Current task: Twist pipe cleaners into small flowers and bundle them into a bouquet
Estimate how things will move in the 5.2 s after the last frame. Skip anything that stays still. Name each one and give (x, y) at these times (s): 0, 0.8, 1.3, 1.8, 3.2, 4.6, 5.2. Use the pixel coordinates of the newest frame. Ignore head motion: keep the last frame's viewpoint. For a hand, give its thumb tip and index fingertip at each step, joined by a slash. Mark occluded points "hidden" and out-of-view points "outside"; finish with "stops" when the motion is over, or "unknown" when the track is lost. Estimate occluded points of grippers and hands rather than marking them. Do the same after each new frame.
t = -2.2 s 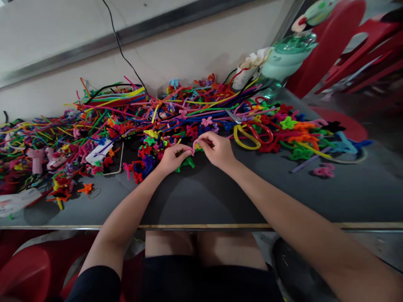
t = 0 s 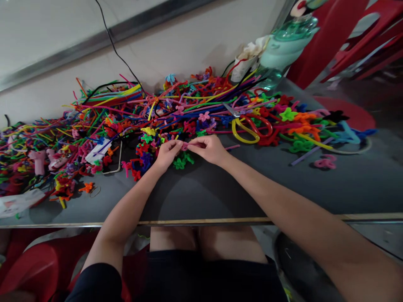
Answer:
pink pipe cleaner flower: (185, 146) (194, 157) (194, 157) (193, 159) (188, 155) (188, 156) (191, 158)
left hand: (183, 141)/(185, 148) (186, 158)/(192, 157) (185, 158)/(193, 157) (188, 157)/(192, 154) (185, 153)/(184, 156) (189, 150)/(189, 154) (193, 155)/(191, 160)
right hand: (187, 147)/(186, 149) (193, 158)/(195, 160) (193, 158)/(195, 161) (193, 161)/(196, 163) (190, 156)/(191, 157) (187, 157)/(195, 159) (188, 160)/(193, 162)

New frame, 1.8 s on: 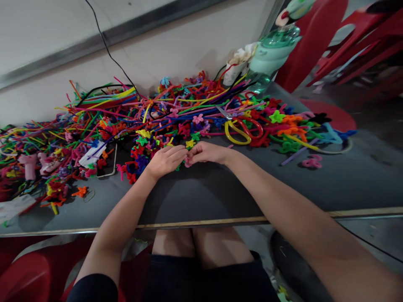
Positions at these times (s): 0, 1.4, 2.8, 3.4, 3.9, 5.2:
pink pipe cleaner flower: (188, 161) (183, 157) (183, 158) (186, 160) (182, 153) (184, 154)
left hand: (183, 159)/(187, 156) (180, 155)/(180, 158) (184, 152)/(184, 156) (188, 157)/(186, 163) (180, 146)/(182, 151) (184, 150)/(183, 157)
right hand: (187, 163)/(191, 165) (185, 158)/(186, 159) (182, 159)/(190, 161) (183, 162)/(188, 164) (184, 153)/(190, 157) (186, 153)/(191, 157)

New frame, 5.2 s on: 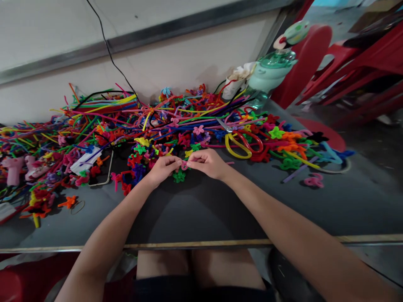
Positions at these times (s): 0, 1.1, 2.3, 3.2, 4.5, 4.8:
left hand: (185, 161)/(183, 168) (181, 157)/(182, 162) (178, 155)/(179, 156) (187, 161)/(184, 163) (182, 157)/(183, 165) (184, 157)/(183, 164)
right hand: (186, 164)/(191, 169) (184, 162)/(190, 167) (181, 160)/(182, 165) (185, 155)/(180, 156) (183, 166)/(185, 171) (182, 167)/(184, 172)

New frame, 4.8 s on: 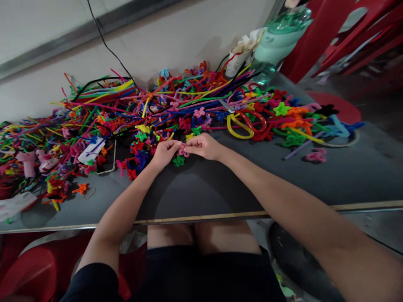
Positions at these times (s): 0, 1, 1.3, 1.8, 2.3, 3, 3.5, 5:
pink pipe cleaner flower: (183, 151) (186, 150) (187, 151) (185, 144) (187, 150) (184, 146) (182, 147) (177, 141)
scissors with yellow and red handles: (241, 120) (241, 120) (241, 120) (241, 120) (241, 120) (241, 120) (241, 120) (228, 118)
left hand: (183, 141)/(184, 149) (178, 148)/(183, 147) (182, 151)/(183, 153) (180, 140)/(181, 144) (183, 151)/(183, 152) (182, 142)/(181, 148) (179, 140)/(179, 149) (179, 138)/(178, 139)
right hand: (182, 151)/(184, 156) (185, 149)/(188, 152) (187, 152)/(190, 153) (186, 146)/(187, 147) (185, 151)/(186, 151) (186, 145)/(187, 145) (185, 145)/(185, 145) (227, 126)/(232, 119)

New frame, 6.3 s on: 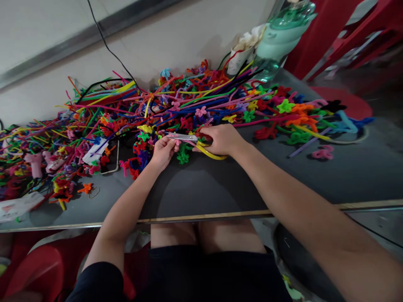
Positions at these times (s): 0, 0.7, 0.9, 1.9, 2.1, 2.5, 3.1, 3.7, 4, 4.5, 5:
pink pipe cleaner flower: (173, 139) (173, 140) (172, 138) (180, 140) (184, 139) (185, 139) (188, 140) (187, 143) (188, 146) stops
scissors with yellow and red handles: (203, 142) (208, 134) (222, 115) (246, 113) stops
left hand: (179, 136)/(176, 144) (177, 134)/(175, 143) (174, 131)/(174, 140) (179, 137)/(180, 143) (180, 137)/(182, 144) (182, 138)/(181, 144) (181, 141)/(183, 135) (185, 144)/(188, 140) (185, 147)/(188, 143) stops
right hand: (193, 148)/(201, 140) (200, 134)/(207, 131) (215, 118)/(225, 111) (191, 138)/(186, 138) (191, 138)/(186, 140) (193, 136)/(187, 137) (192, 136)/(186, 138) (187, 143)/(189, 151) (186, 144)/(190, 153) stops

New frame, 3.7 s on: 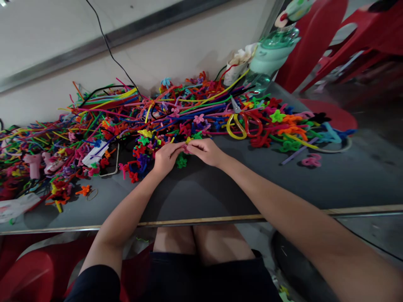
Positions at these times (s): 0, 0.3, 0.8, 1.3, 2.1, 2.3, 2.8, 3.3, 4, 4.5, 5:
left hand: (183, 149)/(187, 145) (183, 151)/(187, 148) (183, 151)/(187, 148) (182, 152)/(186, 149) (181, 146)/(180, 150) (182, 146)/(182, 145) (181, 145)/(182, 150) (187, 151)/(188, 154) (184, 149)/(182, 151) (177, 151)/(184, 146) (183, 152)/(184, 145)
right hand: (186, 147)/(187, 155) (185, 149)/(188, 157) (185, 149)/(189, 156) (184, 150)/(187, 156) (182, 152)/(183, 156) (183, 148)/(184, 151) (196, 134)/(192, 130) (187, 145)/(185, 147) (185, 146)/(182, 148) stops

